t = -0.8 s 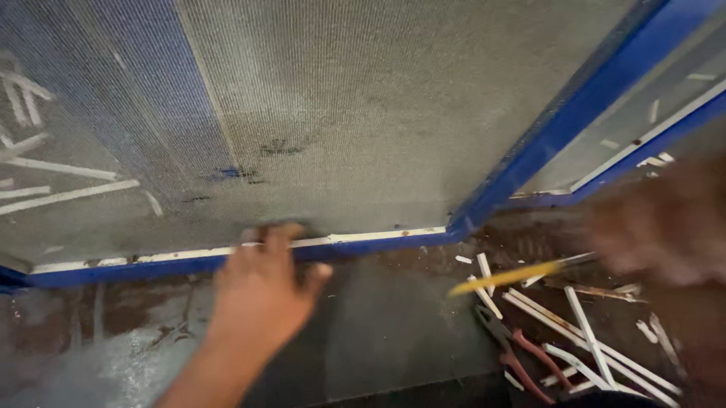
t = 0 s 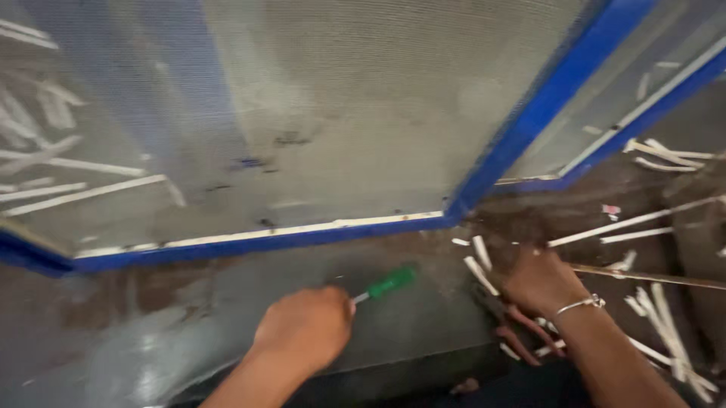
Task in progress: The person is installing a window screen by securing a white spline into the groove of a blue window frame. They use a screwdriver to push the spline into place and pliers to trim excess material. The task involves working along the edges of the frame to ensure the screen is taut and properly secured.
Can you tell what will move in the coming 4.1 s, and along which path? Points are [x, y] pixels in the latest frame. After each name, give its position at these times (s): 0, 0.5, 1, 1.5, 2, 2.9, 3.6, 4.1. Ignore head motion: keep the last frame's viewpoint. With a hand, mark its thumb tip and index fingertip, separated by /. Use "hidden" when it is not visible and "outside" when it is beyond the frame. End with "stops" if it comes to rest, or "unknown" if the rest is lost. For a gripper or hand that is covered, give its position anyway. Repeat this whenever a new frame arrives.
long screwdriver with green handle and yellow sleeve: [335, 308] [321, 281] [341, 278] [343, 280] [348, 281] [250, 270] [228, 318] [280, 354]
red-handled pliers: [510, 322] [497, 323] [403, 312] [414, 326] [404, 337] stops
left hand: [352, 306]/[345, 311] [333, 284]/[334, 277] [355, 294]/[350, 283] [358, 283]/[361, 288] [359, 297]/[356, 292] [225, 185]/[231, 232] [20, 221]/[54, 295] [209, 218]/[207, 268]
right hand: [480, 273]/[497, 272] [475, 309]/[484, 270] [405, 338]/[416, 286] [400, 343]/[402, 321] [393, 337]/[399, 327] [561, 247]/[555, 247] [500, 388]/[493, 377] outside

